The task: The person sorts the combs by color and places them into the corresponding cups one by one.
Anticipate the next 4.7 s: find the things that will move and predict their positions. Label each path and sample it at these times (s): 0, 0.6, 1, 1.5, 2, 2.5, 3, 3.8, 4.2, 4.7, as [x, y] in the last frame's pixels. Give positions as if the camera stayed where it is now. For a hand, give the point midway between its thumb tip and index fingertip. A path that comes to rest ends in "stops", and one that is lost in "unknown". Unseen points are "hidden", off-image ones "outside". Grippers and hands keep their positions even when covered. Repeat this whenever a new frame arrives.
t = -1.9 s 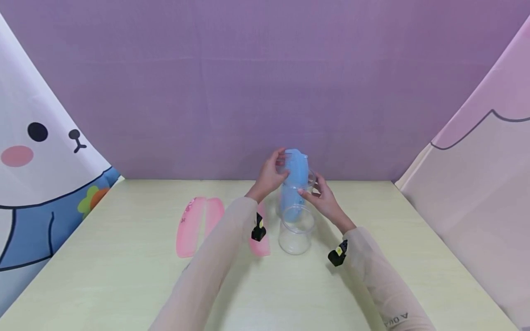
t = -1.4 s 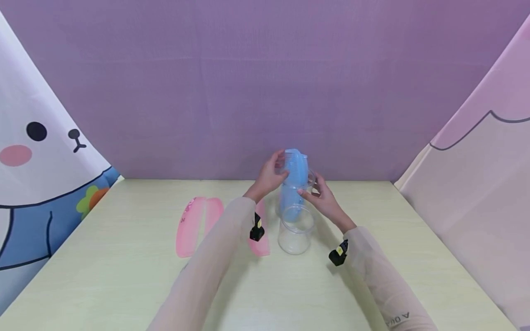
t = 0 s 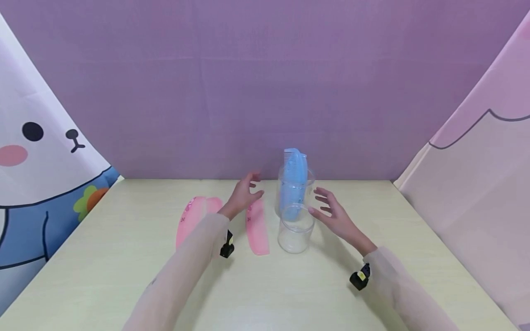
pink comb: [258, 226] [258, 226] [258, 226] [258, 226] [258, 226] [258, 227] [258, 226] [258, 222] [258, 211] [259, 192]
left hand: [260, 183] [256, 196] [256, 202] [258, 206] [258, 206] [259, 207] [259, 208] [256, 198] [253, 188] [252, 173]
right hand: [313, 198] [308, 216] [304, 221] stops

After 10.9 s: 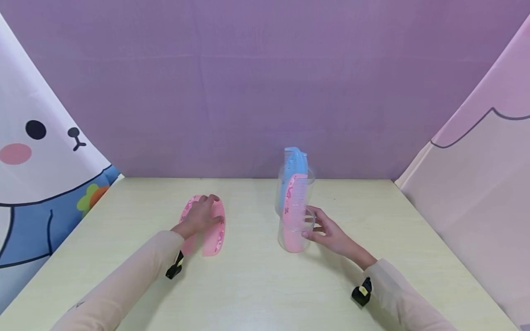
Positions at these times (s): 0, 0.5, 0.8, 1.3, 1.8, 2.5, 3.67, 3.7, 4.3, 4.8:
pink comb: [214, 227] [215, 225] [215, 225] [216, 225] [215, 226] [213, 225] [226, 213] [226, 212] [237, 202] [247, 184]
left hand: [218, 209] [221, 208] [222, 208] [221, 207] [221, 206] [216, 202] [220, 186] [221, 186] [229, 175] [234, 161]

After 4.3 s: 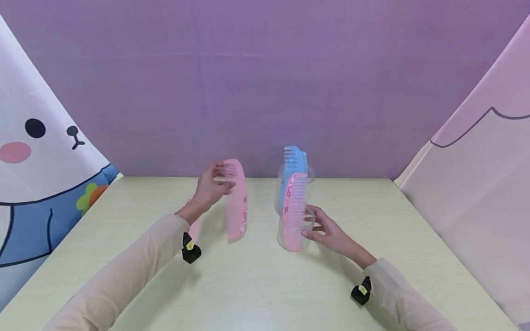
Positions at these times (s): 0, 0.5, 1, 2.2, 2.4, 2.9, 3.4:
pink comb: [237, 200] [247, 182] [264, 169] [295, 206] [296, 211] stops
left hand: [228, 175] [234, 160] [246, 150] [284, 185] [286, 190] stops

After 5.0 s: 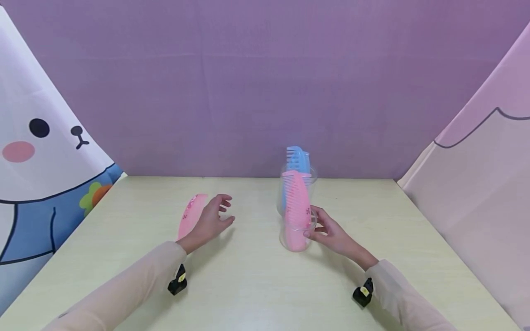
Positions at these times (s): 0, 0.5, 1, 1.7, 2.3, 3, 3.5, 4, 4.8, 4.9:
pink comb: [190, 219] [190, 219] [190, 219] [190, 224] [192, 223] [197, 216] [204, 206] [220, 200] [244, 181] [246, 177]
left hand: [231, 209] [204, 204] [194, 202] [194, 202] [193, 200] [195, 190] [201, 180] [213, 176] [232, 161] [234, 159]

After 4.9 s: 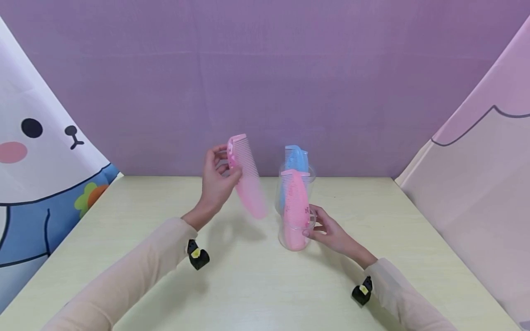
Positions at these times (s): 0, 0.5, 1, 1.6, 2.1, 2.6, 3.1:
pink comb: [246, 177] [266, 173] [284, 185] [292, 202] [294, 206] stops
left hand: [232, 159] [250, 156] [269, 168] [282, 183] [285, 184] stops

